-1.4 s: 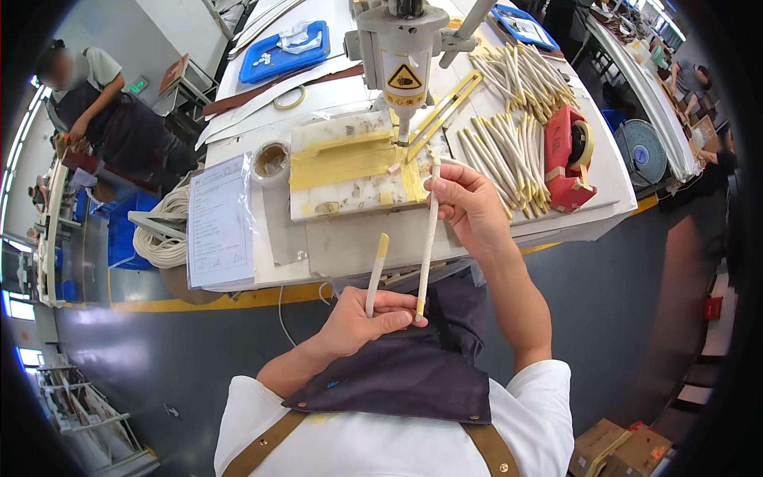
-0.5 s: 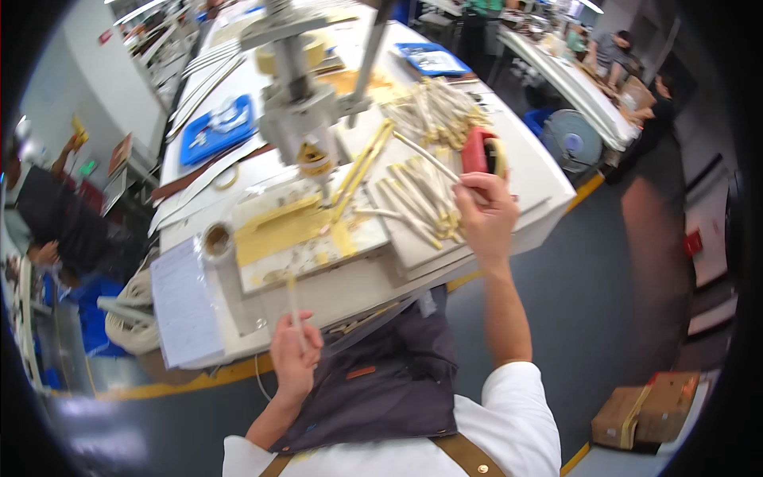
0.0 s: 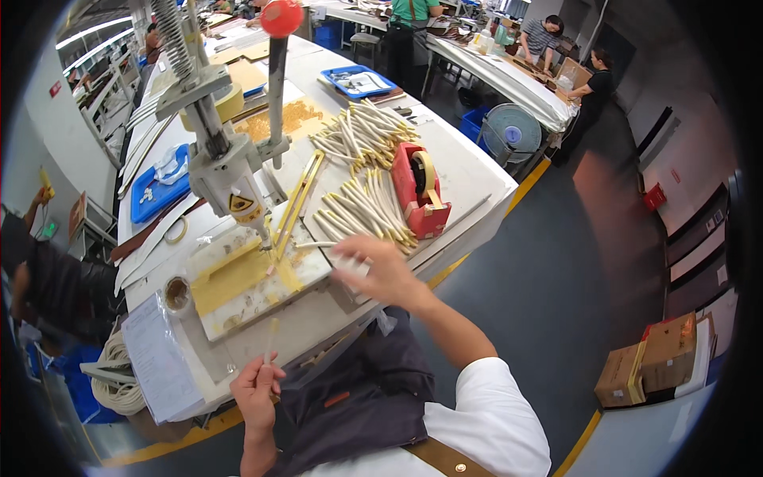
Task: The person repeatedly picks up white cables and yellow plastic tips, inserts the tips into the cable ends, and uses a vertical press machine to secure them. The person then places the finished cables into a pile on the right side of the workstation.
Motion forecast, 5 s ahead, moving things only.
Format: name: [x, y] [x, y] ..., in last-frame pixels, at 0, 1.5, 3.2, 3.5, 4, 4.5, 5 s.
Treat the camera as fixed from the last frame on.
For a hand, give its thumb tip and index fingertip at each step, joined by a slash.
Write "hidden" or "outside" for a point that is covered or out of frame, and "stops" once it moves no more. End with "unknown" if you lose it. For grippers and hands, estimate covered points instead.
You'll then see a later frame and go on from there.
long white cord: [269, 355] [219, 311] [327, 319] [325, 310] [345, 316] [349, 322] [345, 337]
piece of yellow masking tape: hidden hidden [444, 208] [440, 207] [342, 337] [333, 338] [343, 342]
left hand: [266, 363]/[273, 354] [203, 334]/[201, 325] [305, 350]/[314, 356] [307, 335]/[317, 341] [327, 339]/[337, 336] [328, 344]/[337, 338] [336, 354]/[328, 354]
right hand: [340, 272]/[339, 252] [281, 283]/[281, 276] [454, 207]/[443, 213] [447, 222]/[443, 230] [346, 341]/[360, 343] [341, 341]/[350, 340] [343, 348]/[348, 334]

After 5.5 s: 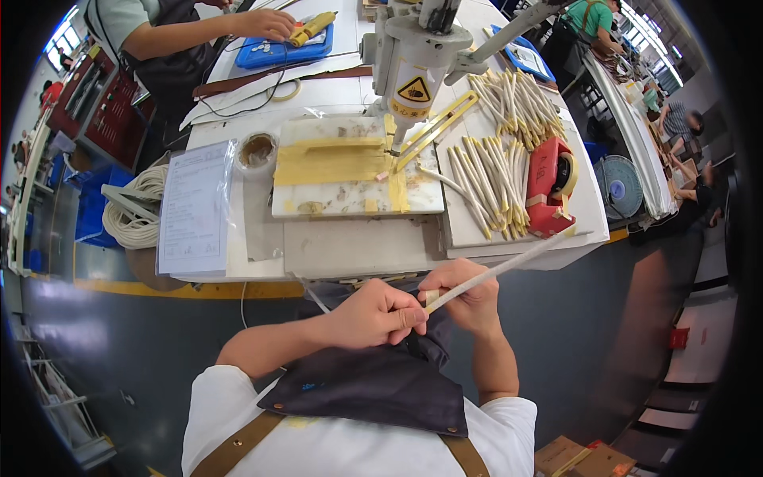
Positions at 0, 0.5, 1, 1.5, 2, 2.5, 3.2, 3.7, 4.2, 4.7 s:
long white cord: [447, 297] [440, 292] [429, 290] [435, 296] [437, 300] [427, 297] [425, 290] [437, 296] [400, 275] [378, 239]
piece of yellow masking tape: [432, 297] [425, 295] [415, 293] [416, 298] [418, 304] [421, 299] [400, 291] [387, 287] [374, 283] [390, 231]
left hand: [425, 314]/[421, 332] [410, 305]/[419, 289] [393, 302]/[406, 279] [411, 310]/[410, 295] [407, 302]/[402, 332] [406, 307]/[404, 291] [390, 297]/[389, 307] [385, 301]/[386, 316] [373, 292]/[374, 278] [326, 273]/[327, 269]
right hand: [425, 289]/[426, 285] [431, 304]/[425, 275] [419, 305]/[422, 293] [429, 297]/[422, 285] [420, 300]/[419, 287] [424, 319]/[410, 295] [407, 295]/[402, 287] [416, 310]/[402, 311] [454, 253]/[443, 241] [454, 185]/[456, 173]

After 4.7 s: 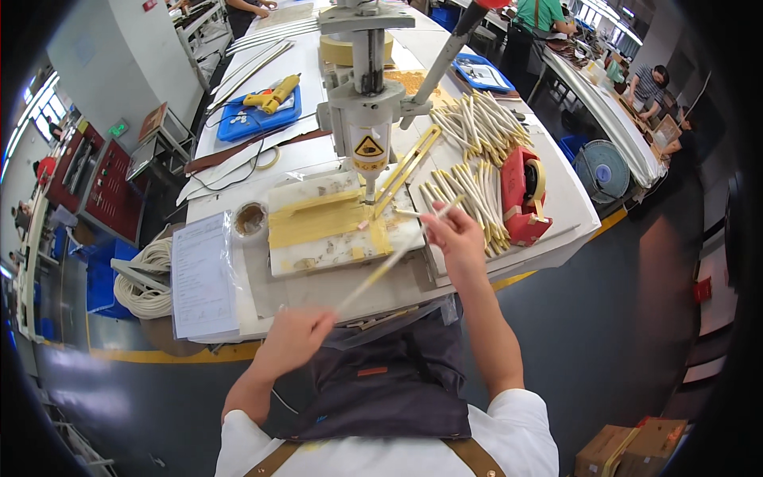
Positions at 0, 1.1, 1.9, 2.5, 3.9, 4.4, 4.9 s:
long white cord: [370, 281] [355, 232] [362, 227] [365, 223] [315, 219] [306, 236] [354, 329]
short white cord with yellow tips: hidden hidden hidden hidden [386, 190] [382, 204] [403, 307]
piece of yellow masking tape: [379, 273] [367, 224] [379, 214] [379, 209] hidden hidden hidden
left hand: [328, 319]/[329, 316] [333, 259]/[333, 249] [337, 255]/[345, 235] [337, 256]/[347, 235] [321, 229]/[316, 228] [318, 241]/[319, 239] [400, 348]/[404, 336]
right hand: [429, 219]/[431, 207] [394, 191]/[400, 187] [395, 190]/[401, 182] [402, 183]/[401, 177] [394, 206]/[387, 197] [391, 211]/[387, 209] [410, 270]/[408, 254]

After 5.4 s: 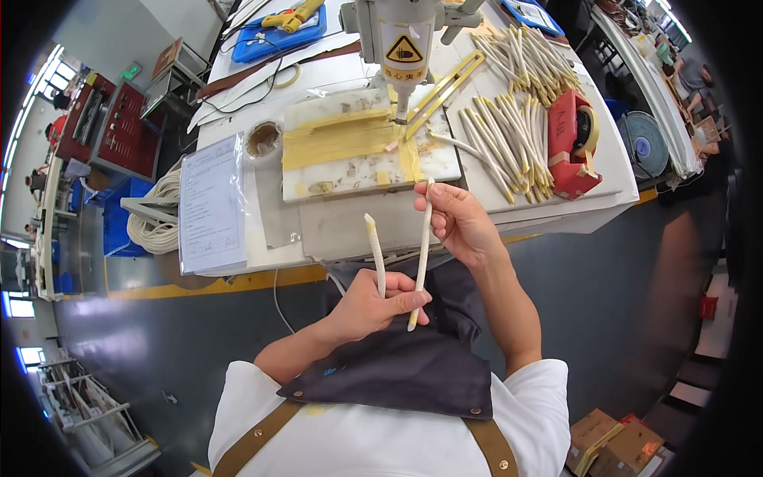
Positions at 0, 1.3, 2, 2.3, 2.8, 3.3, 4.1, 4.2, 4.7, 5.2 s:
long white cord: [378, 260] [319, 233] [251, 234] [297, 235] [333, 274] [329, 216] [200, 236] [222, 195] [324, 184] [322, 175]
left hand: [425, 299]/[429, 297] [320, 254]/[334, 240] [252, 252]/[266, 236] [296, 254]/[308, 241] [314, 288]/[315, 270] [291, 241]/[294, 237] [124, 289]/[94, 269] [152, 250]/[133, 229] [273, 200]/[272, 188] [277, 195]/[277, 186]
right hand: [435, 186]/[417, 188] [543, 347]/[537, 339] [579, 476]/[584, 457] [525, 435]/[523, 437] [372, 264]/[364, 252] [411, 183]/[413, 177] [462, 177]/[463, 172] [455, 184]/[458, 181] [405, 181]/[410, 173] [395, 166]/[397, 161]

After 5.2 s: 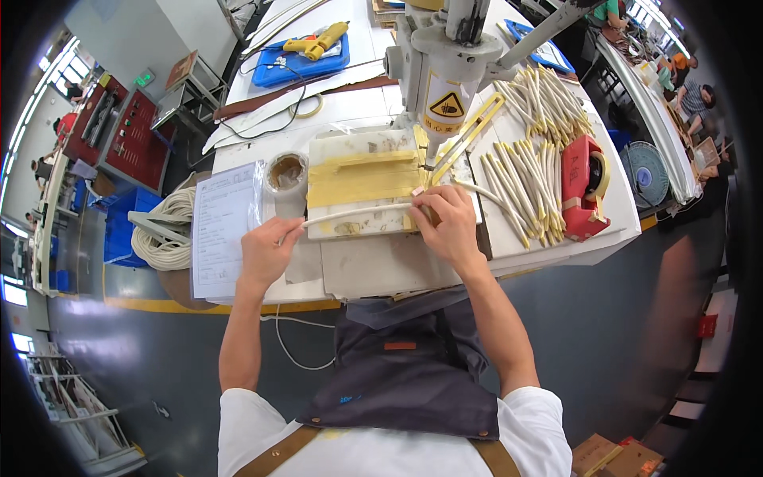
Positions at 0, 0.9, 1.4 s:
long white cord: [346, 213] [339, 201] [420, 270]
left hand: [298, 230]/[299, 221] [291, 222]/[291, 221] [365, 292]/[373, 298]
right hand: [418, 208]/[421, 204] [596, 201]/[599, 195] [601, 206]/[590, 206]

